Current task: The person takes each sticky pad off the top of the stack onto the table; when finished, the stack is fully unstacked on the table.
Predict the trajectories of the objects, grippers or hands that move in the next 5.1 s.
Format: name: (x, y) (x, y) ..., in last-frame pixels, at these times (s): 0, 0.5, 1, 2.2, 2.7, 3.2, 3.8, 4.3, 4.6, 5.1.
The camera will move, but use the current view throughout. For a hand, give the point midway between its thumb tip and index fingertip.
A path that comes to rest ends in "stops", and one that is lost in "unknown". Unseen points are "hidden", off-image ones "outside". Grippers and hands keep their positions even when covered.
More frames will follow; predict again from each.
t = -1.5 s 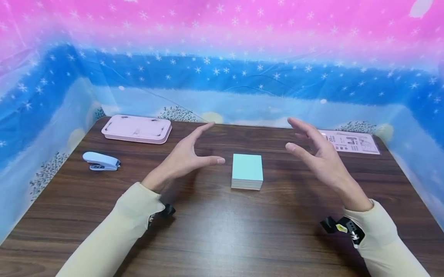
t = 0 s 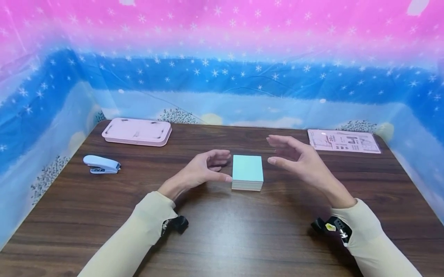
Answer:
mint green sticky pad: (248, 168) (248, 168) (248, 168) (248, 168) (248, 168) (247, 168) (248, 166) (248, 160) (245, 152) (237, 134)
right hand: (263, 149) (257, 157) (255, 162) (254, 167) (254, 168) (254, 167) (254, 164) (255, 159) (252, 152) (244, 134)

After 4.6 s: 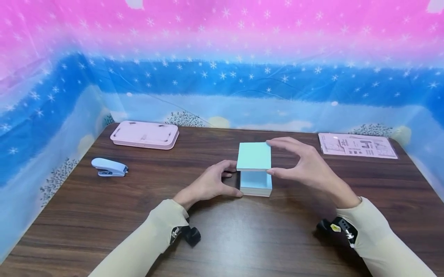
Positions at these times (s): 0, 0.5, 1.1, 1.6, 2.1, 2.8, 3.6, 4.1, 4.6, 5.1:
mint green sticky pad: (254, 156) (245, 137) (236, 125) (227, 122) (227, 130) (224, 139) stops
right hand: (261, 156) (252, 137) (242, 126) (232, 122) (230, 128) (227, 138) (237, 131) (247, 140) (258, 150) (260, 158)

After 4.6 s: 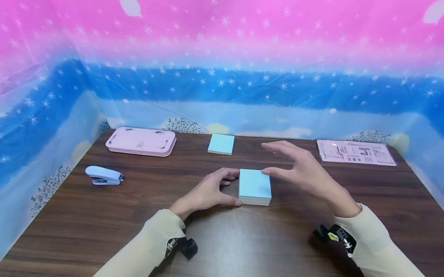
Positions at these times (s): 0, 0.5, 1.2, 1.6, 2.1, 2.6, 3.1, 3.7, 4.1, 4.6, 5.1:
light blue sticky pad: (255, 184) (255, 184) (255, 184) (254, 182) (255, 182) (255, 182) (254, 182) (254, 183) (254, 181) (253, 179) (253, 171)
right hand: (257, 157) (259, 165) (259, 179) (260, 181) (260, 181) (260, 180) (259, 180) (259, 180) (259, 179) (259, 177) (258, 171)

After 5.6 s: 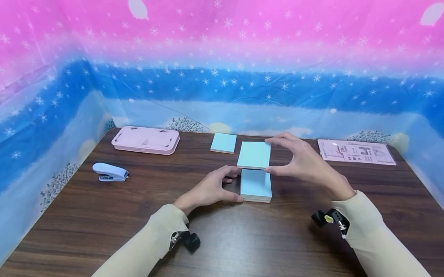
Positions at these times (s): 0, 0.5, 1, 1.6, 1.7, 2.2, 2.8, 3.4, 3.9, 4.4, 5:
light blue sticky pad: (254, 155) (255, 146) (255, 140) (252, 142) (251, 143) (249, 145) stops
right hand: (259, 155) (259, 145) (258, 139) (254, 141) (253, 142) (251, 144) (253, 147) (254, 148) (257, 146) (257, 151) (259, 165)

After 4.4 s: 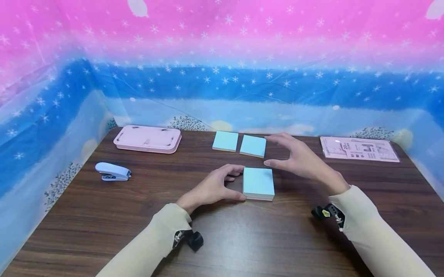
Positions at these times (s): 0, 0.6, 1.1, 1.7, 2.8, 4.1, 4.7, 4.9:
right hand: (259, 150) (261, 163) (264, 170) (263, 175) stops

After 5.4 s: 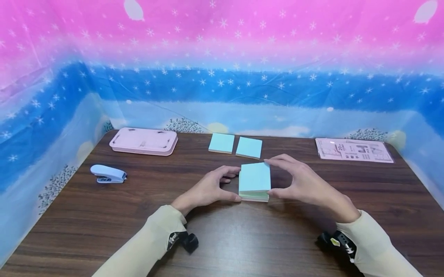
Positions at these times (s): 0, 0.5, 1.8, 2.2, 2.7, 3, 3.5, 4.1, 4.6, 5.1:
light blue sticky pad: (255, 177) (258, 169) (272, 148) (277, 150) (276, 153) stops
right hand: (260, 174) (263, 168) (275, 148) (280, 148) (278, 151) (279, 153) (279, 155) (277, 152) (265, 164) (259, 175)

